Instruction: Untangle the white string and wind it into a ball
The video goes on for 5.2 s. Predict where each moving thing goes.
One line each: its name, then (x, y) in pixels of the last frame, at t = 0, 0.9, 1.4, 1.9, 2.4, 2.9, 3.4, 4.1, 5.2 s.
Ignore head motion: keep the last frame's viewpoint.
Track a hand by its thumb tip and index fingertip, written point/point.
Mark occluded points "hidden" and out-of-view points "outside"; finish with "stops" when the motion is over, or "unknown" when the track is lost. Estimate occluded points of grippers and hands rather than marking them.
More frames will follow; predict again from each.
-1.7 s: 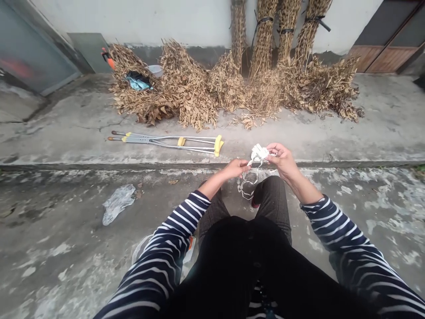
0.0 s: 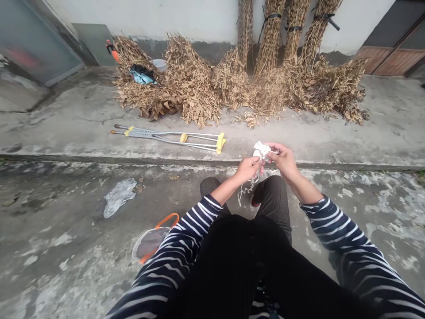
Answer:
white string bundle: (262, 152) (260, 161) (259, 158) (261, 156) (259, 159) (262, 146) (254, 160) (260, 156) (258, 139)
left hand: (264, 163)/(264, 167) (252, 153)/(254, 153) (258, 160)/(258, 167) (248, 172)/(241, 177) (252, 155)/(252, 161) (261, 163)/(262, 168) (254, 151)/(251, 155) (260, 175)/(256, 180) (257, 150)/(256, 151)
right hand: (264, 152)/(262, 147) (259, 167)/(261, 163) (261, 161)/(258, 150) (269, 153)/(263, 150) (260, 161)/(261, 158) (262, 147)/(261, 143) (260, 163)/(254, 160) (262, 155)/(263, 151) (257, 144)/(258, 136)

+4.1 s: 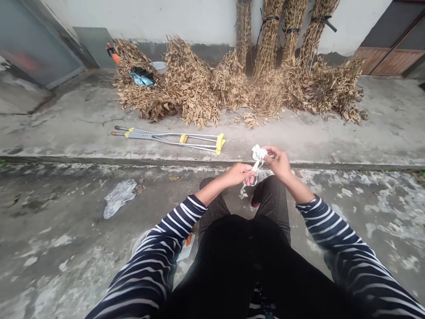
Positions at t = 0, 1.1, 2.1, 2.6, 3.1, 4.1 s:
white string bundle: (259, 155) (257, 138) (263, 138) (265, 139) (255, 162) (260, 146)
left hand: (259, 174)/(255, 179) (255, 149)/(254, 150) (255, 154)/(255, 159) (252, 169)/(254, 170) (246, 141)/(244, 146) (252, 158)/(254, 162)
right hand: (260, 154)/(262, 150) (256, 143)/(256, 135) (263, 142)/(263, 136) (271, 140)/(265, 134) (262, 164)/(254, 157) (260, 151)/(260, 141)

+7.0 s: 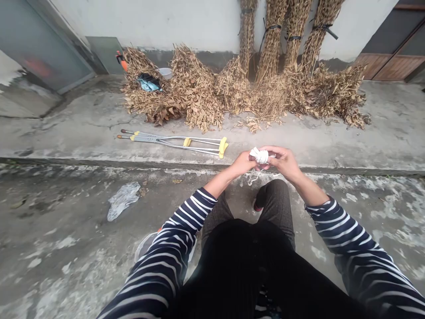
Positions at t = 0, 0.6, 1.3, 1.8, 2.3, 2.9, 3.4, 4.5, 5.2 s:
white string bundle: (261, 157) (259, 159) (258, 163) (257, 160) (261, 142) (255, 158) (255, 150) (259, 145) (263, 141)
left hand: (263, 162)/(266, 158) (248, 166)/(247, 173) (255, 168)/(257, 175) (246, 147)/(246, 155) (249, 170)/(254, 175) (245, 142)/(245, 148) (248, 146)/(250, 138) (258, 147)/(258, 153) (255, 148)/(255, 152)
right hand: (261, 158)/(258, 151) (265, 156)/(258, 156) (264, 157)/(256, 156) (258, 162)/(258, 153) (261, 140)/(264, 135) (257, 160)/(253, 154) (259, 154)/(254, 140) (259, 147)/(259, 139) (262, 145)/(260, 137)

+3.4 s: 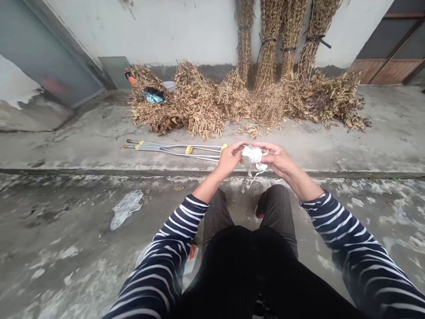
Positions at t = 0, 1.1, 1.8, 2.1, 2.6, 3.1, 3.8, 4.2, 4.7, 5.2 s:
white string bundle: (254, 156) (257, 151) (261, 147) (259, 142) (254, 145) (256, 144) (258, 145) (257, 147) (266, 142) (262, 152)
left hand: (247, 153)/(250, 144) (256, 154)/(257, 159) (254, 154)/(255, 158) (250, 154)/(251, 148) (258, 153)/(257, 151) (258, 153)/(255, 152) (258, 151)/(256, 151) (259, 152)/(258, 155) (264, 160)/(263, 162) (264, 162)/(262, 167)
right hand: (257, 160)/(252, 146) (257, 153)/(257, 145) (260, 151)/(259, 143) (259, 148)/(262, 140) (253, 147)/(256, 143) (258, 147)/(260, 141) (259, 149)/(260, 142) (257, 149)/(261, 143) (267, 141)/(267, 137) (271, 152)/(263, 151)

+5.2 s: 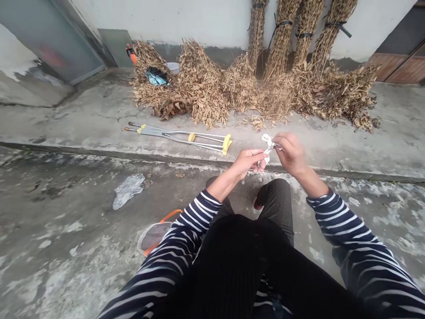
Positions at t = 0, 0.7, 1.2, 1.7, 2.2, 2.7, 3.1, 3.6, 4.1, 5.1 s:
white string bundle: (268, 144) (270, 162) (266, 156) (266, 152) (265, 150) (265, 143) (262, 146) (273, 130) (271, 135) (258, 160)
left hand: (270, 155)/(267, 159) (261, 146)/(257, 152) (264, 163)/(267, 152) (264, 151)/(259, 162) (255, 160)/(254, 166) (262, 151)/(261, 151) (260, 153)/(260, 155) (247, 149)/(249, 152) (269, 138)/(267, 137) (254, 153)/(257, 158)
right hand: (277, 145)/(269, 143) (275, 169)/(269, 154) (269, 159)/(264, 148) (267, 156)/(262, 143) (268, 152)/(267, 142) (265, 146)/(265, 137) (263, 147)/(263, 139) (271, 134)/(270, 121) (271, 138)/(271, 128) (267, 164)/(259, 161)

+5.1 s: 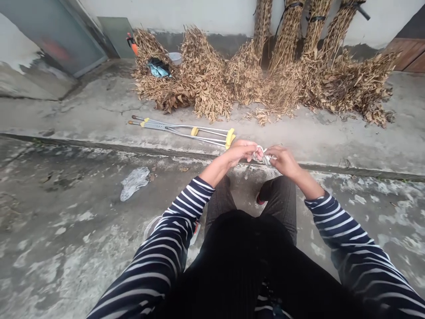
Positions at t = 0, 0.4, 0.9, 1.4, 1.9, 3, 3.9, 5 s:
white string bundle: (263, 156) (281, 150) (295, 135) (296, 133) (290, 128) (283, 130) (282, 127) (279, 125)
left hand: (259, 149)/(261, 154) (272, 150)/(269, 155) (274, 154)/(276, 160) (284, 153)/(284, 152) (286, 142)/(285, 150) (268, 146)/(270, 149) (271, 148)/(271, 150) (269, 158)/(275, 159)
right hand: (272, 160)/(264, 157) (284, 154)/(282, 139) (292, 140)/(294, 134) (297, 134)/(301, 128) (287, 129)/(295, 122) (282, 132)/(289, 125) (282, 128)/(288, 123) (277, 127)/(281, 121)

